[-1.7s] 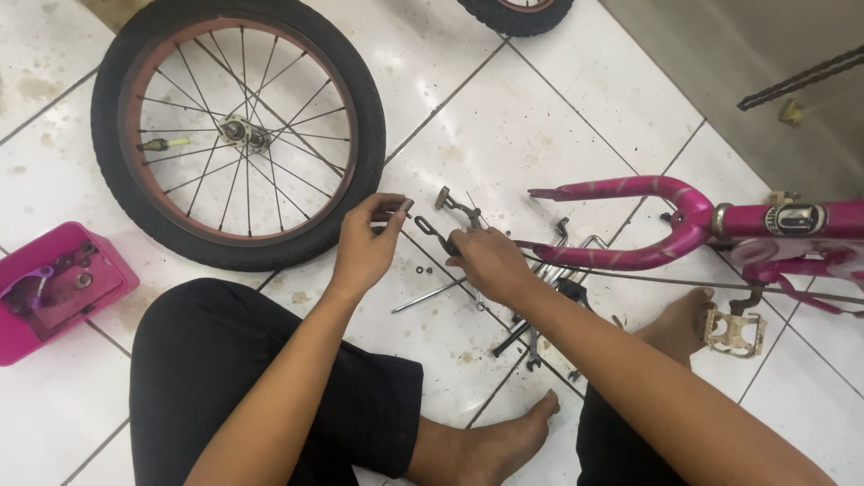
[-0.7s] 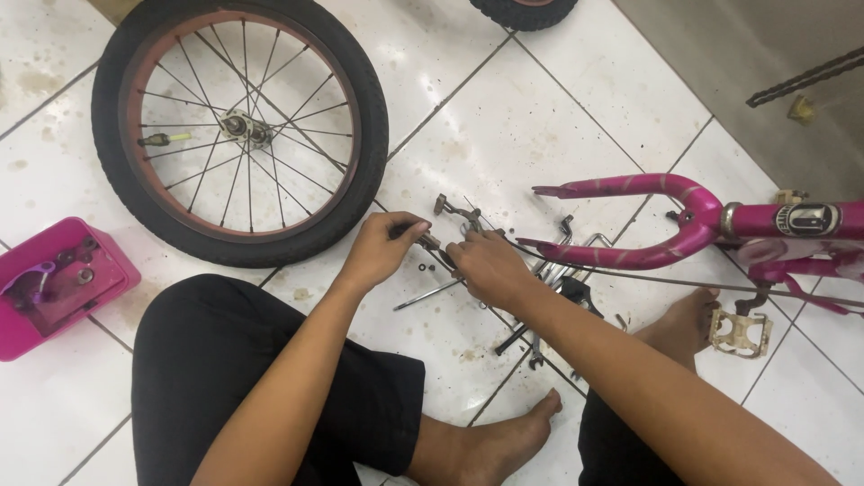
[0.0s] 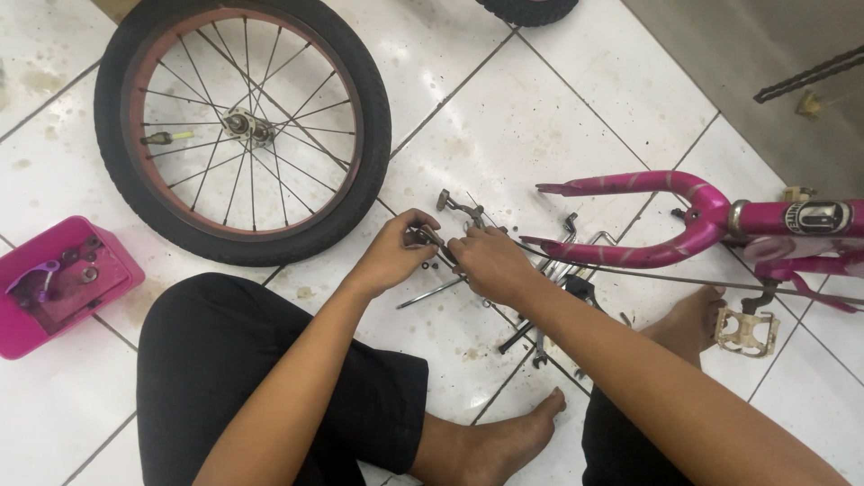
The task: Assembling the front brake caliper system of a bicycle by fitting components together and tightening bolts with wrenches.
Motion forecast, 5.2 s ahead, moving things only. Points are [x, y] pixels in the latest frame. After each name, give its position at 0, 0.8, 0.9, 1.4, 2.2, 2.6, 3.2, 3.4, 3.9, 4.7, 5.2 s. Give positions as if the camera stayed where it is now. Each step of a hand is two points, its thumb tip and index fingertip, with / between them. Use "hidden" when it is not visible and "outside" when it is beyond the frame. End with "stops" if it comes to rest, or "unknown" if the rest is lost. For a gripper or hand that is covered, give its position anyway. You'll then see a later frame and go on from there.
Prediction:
small brake pad with bolt: [417, 235] [419, 225] [419, 227] [438, 225] [428, 215] stops
left hand: [436, 252]/[436, 229] [432, 237]/[436, 209] [437, 234]/[436, 212] [444, 232]/[447, 212] [433, 226]/[437, 202] stops
right hand: [458, 267]/[455, 249] [463, 253]/[463, 246] [465, 250]/[467, 246] [484, 235]/[471, 228] [447, 273]/[431, 266] [413, 261]/[412, 254] [419, 260]/[421, 249] [421, 258]/[424, 250] [418, 247]/[419, 249] stops

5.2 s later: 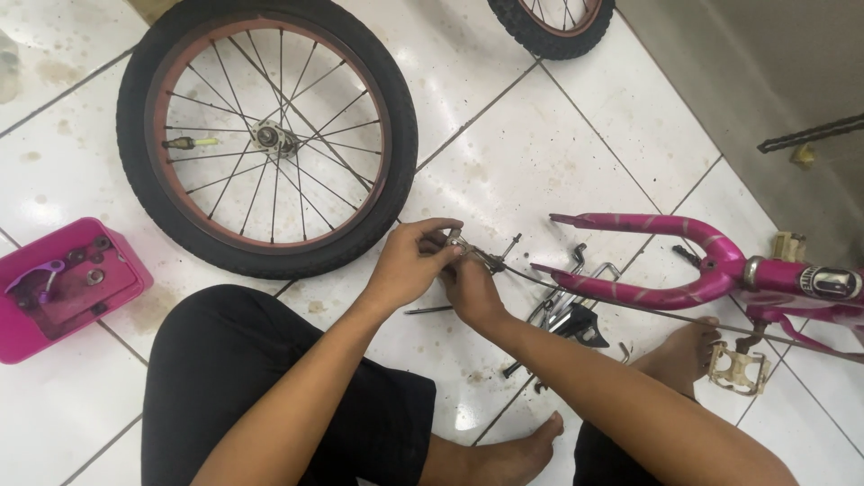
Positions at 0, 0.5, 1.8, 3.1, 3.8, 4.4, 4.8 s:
metal brake caliper with cable: [485, 258] [482, 254] hidden [467, 248] [484, 257] [483, 256] [471, 247]
right hand: [441, 268]/[438, 268] [466, 299]/[458, 282] [455, 250]/[452, 237] [468, 278]/[470, 283] [460, 288]/[449, 280] [456, 295]/[445, 288] [462, 279]/[455, 267]

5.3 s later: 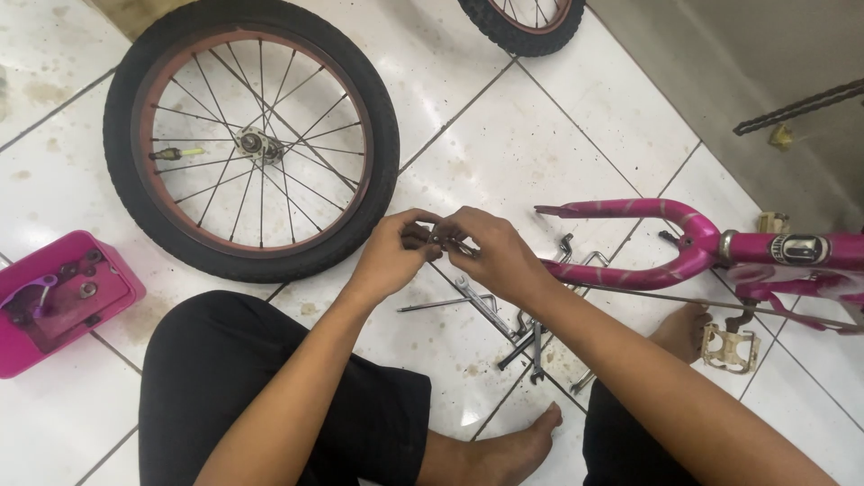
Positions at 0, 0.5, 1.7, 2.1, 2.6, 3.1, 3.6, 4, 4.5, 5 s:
right hand: [448, 248]/[440, 231] [442, 253]/[431, 238] [442, 246]/[434, 241] [442, 244]/[439, 242] [443, 250]/[442, 242] [443, 247]/[455, 249] [449, 243]/[448, 243] [447, 245]/[433, 228] [442, 246]/[429, 235] [440, 245]/[425, 237]

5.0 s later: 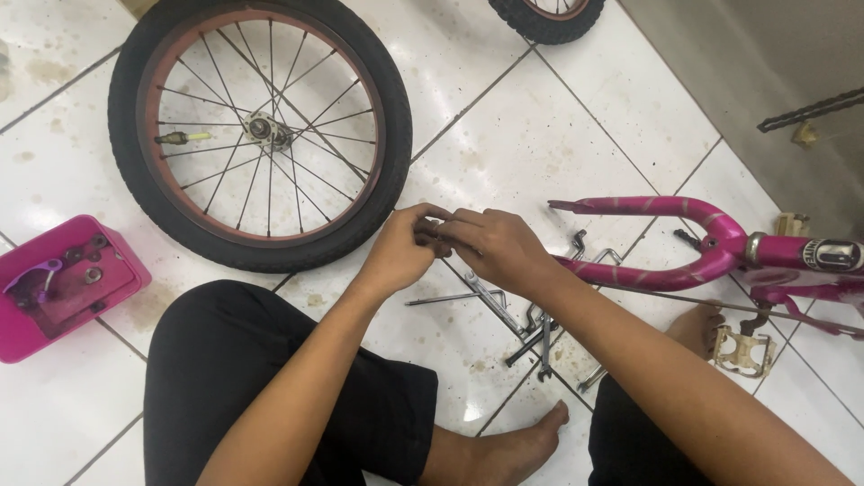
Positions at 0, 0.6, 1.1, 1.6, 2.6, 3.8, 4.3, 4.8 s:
left hand: [449, 249]/[449, 221] [441, 234]/[452, 216] [441, 237]/[451, 219] [441, 234]/[451, 218] [442, 234]/[451, 217] [442, 229]/[453, 214] stops
right hand: [453, 240]/[437, 230] [453, 237]/[442, 229] [450, 241]/[443, 231] [447, 243]/[447, 234] [445, 244]/[445, 229] [464, 238]/[459, 213] [451, 235]/[445, 230] [465, 243]/[465, 223]

